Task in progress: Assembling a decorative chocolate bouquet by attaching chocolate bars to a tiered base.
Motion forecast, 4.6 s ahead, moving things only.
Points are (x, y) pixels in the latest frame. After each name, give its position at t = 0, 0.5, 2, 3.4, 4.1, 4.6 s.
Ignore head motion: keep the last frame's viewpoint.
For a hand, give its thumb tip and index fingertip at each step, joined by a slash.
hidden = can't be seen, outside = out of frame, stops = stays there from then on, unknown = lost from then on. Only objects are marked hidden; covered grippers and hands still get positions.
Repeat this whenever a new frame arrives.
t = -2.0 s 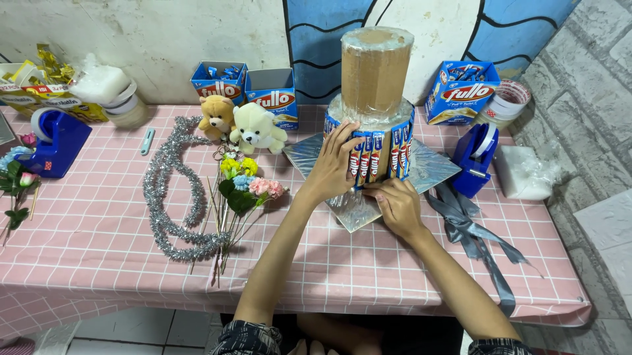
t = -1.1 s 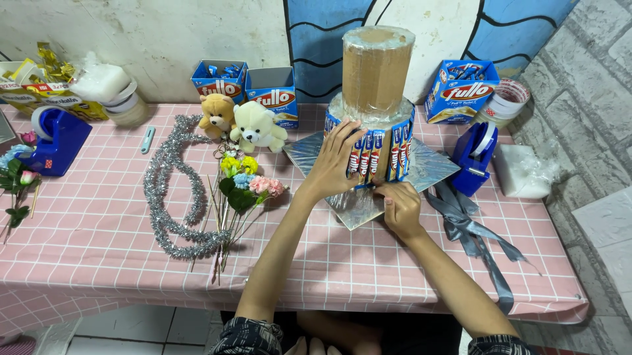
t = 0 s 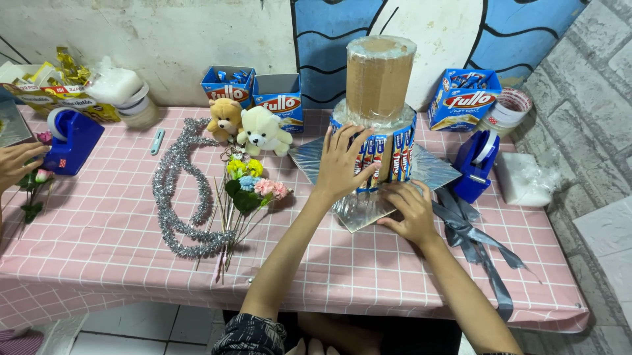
left hand: (382, 164)/(373, 130) (386, 154)/(370, 130) (316, 82)/(312, 88) (276, 87)/(278, 88) (288, 72)/(295, 75) (286, 49)/(288, 44)
right hand: (372, 225)/(379, 193) (375, 220)/(378, 193) (361, 220)/(370, 195) (365, 216)/(372, 192) stops

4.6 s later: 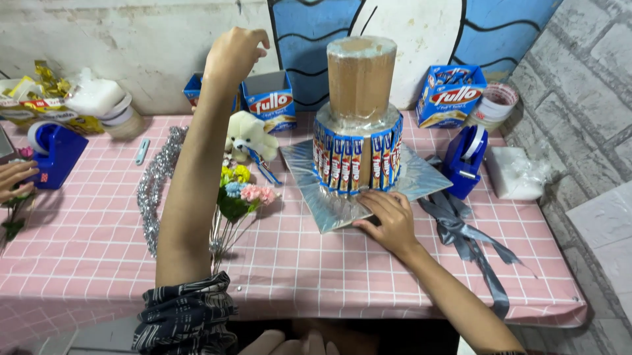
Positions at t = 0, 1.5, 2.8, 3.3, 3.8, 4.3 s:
blue Fullo chocolate bar: (263, 166) (307, 168) (381, 155) (398, 147) (365, 170) (362, 170)
left hand: (262, 57)/(264, 51) (290, 179)/(294, 169) (367, 164)/(372, 157) (378, 151)/(380, 124) (347, 175)/(336, 122) (352, 176)/(339, 132)
right hand: (349, 224)/(357, 199) (365, 205)/(364, 197) (400, 143)/(399, 140) (406, 129)/(408, 126) (365, 145)/(364, 142) (361, 147)/(358, 142)

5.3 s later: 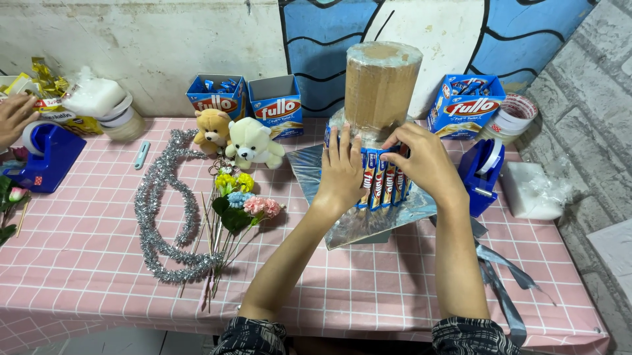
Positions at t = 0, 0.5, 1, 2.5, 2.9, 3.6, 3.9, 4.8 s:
left hand: (365, 194)/(358, 139) (381, 194)/(359, 139) stops
right hand: (383, 157)/(385, 148) (380, 155)/(389, 150) (421, 147)/(422, 134) (483, 202)/(488, 201) (483, 208)/(487, 207) (383, 144)/(385, 144) (381, 149)/(384, 145) (380, 143)/(382, 144)

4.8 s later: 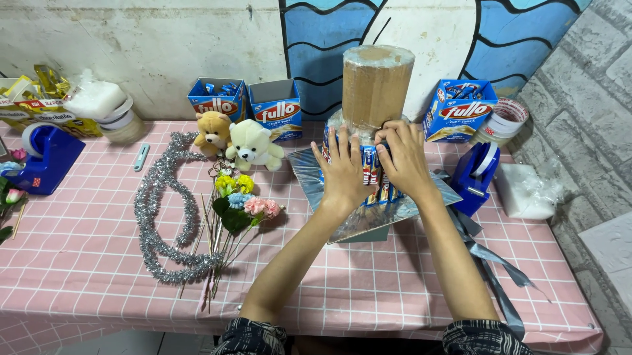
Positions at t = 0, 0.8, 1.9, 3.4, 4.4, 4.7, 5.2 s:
blue Fullo chocolate bar: hidden hidden hidden hidden (281, 74) (260, 33) (345, 167)
left hand: (375, 190)/(355, 138) (365, 178)/(353, 136) (286, 90)/(276, 106) (282, 95)/(289, 78) (277, 71)/(267, 57) (263, 52)/(249, 24) (369, 162)/(360, 148)
right hand: (378, 144)/(379, 144) (388, 145)/(376, 144) (388, 140)/(379, 143) (386, 141)/(378, 140) (384, 139)/(377, 139) (384, 138)/(377, 137) (387, 136)/(375, 132)

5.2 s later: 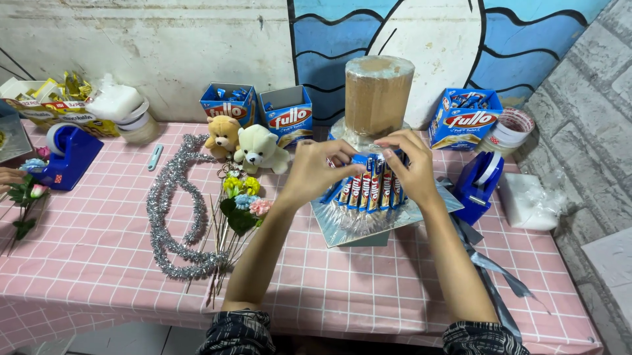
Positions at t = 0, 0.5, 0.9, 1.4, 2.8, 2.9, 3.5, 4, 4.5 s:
blue Fullo chocolate bar: (344, 176) (371, 173) (366, 175) (363, 175) (358, 182) (359, 183) (345, 172) (347, 164) (374, 180)
left hand: (366, 172)/(359, 158) (384, 180)/(379, 162) (375, 169)/(375, 172) (370, 175)/(370, 175) (376, 172)/(374, 168) (372, 169)/(371, 167) (360, 159)/(355, 155) (361, 157)/(357, 154) (391, 174)/(389, 170)
right hand: (385, 147)/(375, 143) (384, 161)/(382, 161) (383, 161)/(380, 163) (381, 161)/(378, 163) (543, 201)/(553, 201) (544, 204)/(553, 206) (550, 217)/(542, 209) (426, 167)/(419, 158) (383, 175)/(382, 165)

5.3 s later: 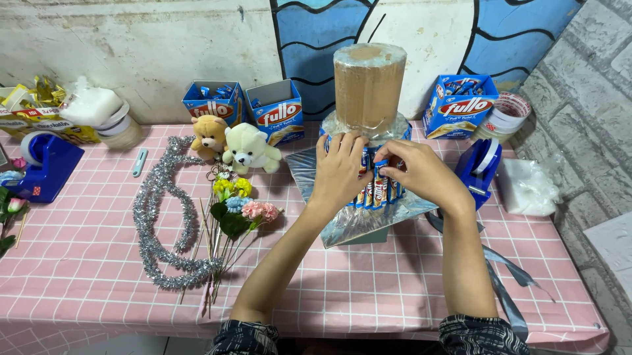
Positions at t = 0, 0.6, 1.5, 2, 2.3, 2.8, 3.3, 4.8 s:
left hand: (369, 171)/(365, 143) (373, 182)/(363, 141) (380, 192)/(368, 145) stops
right hand: (382, 171)/(379, 162) (383, 172)/(380, 154) (380, 159)/(387, 146) (411, 146)/(414, 110) (496, 151)/(495, 162) (480, 175)/(481, 179) (476, 198)/(480, 198) (379, 152)/(381, 144)

